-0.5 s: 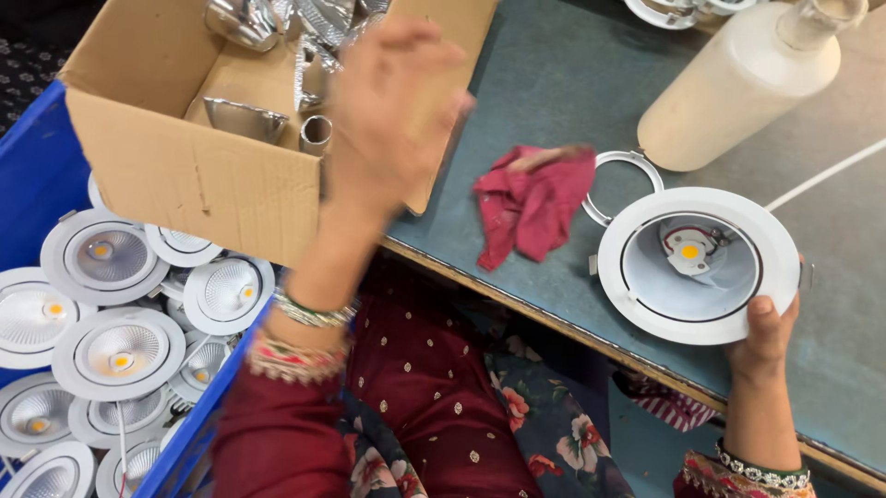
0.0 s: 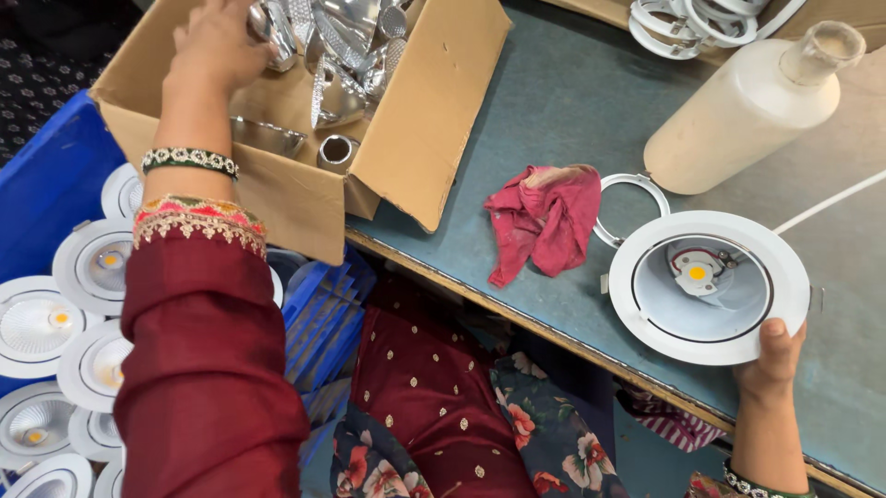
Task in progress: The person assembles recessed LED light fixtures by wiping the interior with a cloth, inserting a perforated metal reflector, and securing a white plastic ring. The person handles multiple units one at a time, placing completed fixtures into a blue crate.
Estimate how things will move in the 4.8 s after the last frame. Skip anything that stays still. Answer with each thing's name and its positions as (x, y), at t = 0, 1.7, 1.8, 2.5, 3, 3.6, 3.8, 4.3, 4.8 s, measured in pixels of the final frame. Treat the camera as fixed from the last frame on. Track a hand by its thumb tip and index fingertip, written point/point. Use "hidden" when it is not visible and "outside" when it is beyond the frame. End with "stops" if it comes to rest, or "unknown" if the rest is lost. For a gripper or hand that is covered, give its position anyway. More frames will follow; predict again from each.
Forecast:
white recessed LED fixture housing: (707, 286) (670, 246) (671, 246) (686, 259) (697, 290) (693, 284) (684, 288) (687, 297) (686, 301)
textured metal reflector: (271, 35) hidden hidden (782, 262) (775, 256) (761, 242) (755, 245) (756, 254) (762, 249)
right hand: (773, 324)/(761, 268) (712, 280)/(759, 227) (706, 284)/(755, 225) (669, 301)/(733, 231) (667, 310)/(692, 240) (669, 313)/(692, 247) (670, 312)/(694, 248) (675, 313)/(700, 250) (676, 315)/(701, 256)

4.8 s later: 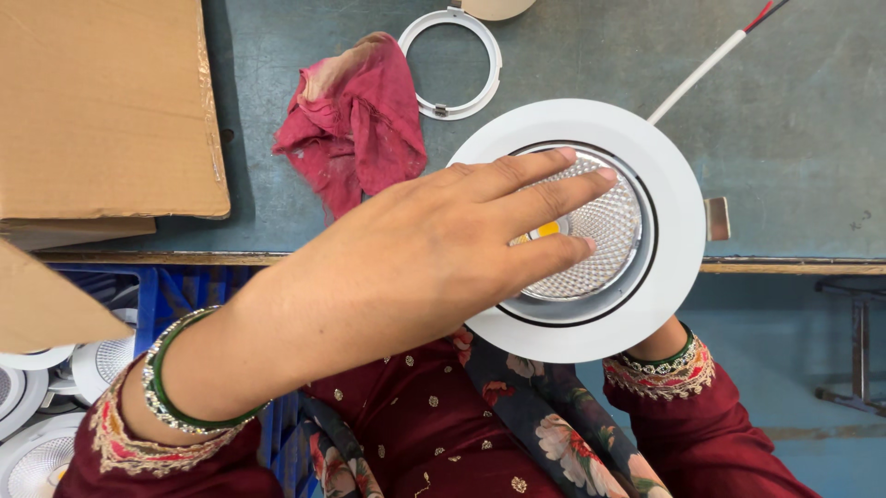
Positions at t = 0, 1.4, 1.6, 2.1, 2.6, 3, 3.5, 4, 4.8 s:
white recessed LED fixture housing: (574, 230) (573, 246) (574, 246) (604, 235) (696, 186) (719, 188) (712, 184) (644, 157) (551, 233)
textured metal reflector: (570, 225) (567, 236) (568, 234) (596, 232) (701, 176) (730, 174) (718, 173) (641, 153) (547, 236)
white plastic ring: (448, 65) (448, 65) (448, 65) (448, 65) (472, 104) (495, 146) (467, 139) (407, 209) (472, 73)
left hand: (495, 274)/(588, 242) (528, 282)/(571, 272) (532, 278)/(570, 272) (483, 153)/(513, 93) (449, 132)/(450, 116) (434, 107)/(454, 94) (513, 204)/(455, 84) (318, 261)/(412, 159) (339, 115)/(522, 68)
right hand: (565, 253)/(582, 165) (565, 254)/(586, 174) (567, 255)/(586, 176) (602, 254)/(629, 178) (645, 276)/(668, 195) (669, 283)/(672, 187) (654, 282)/(667, 191) (573, 255)/(653, 201) (524, 253)/(541, 171)

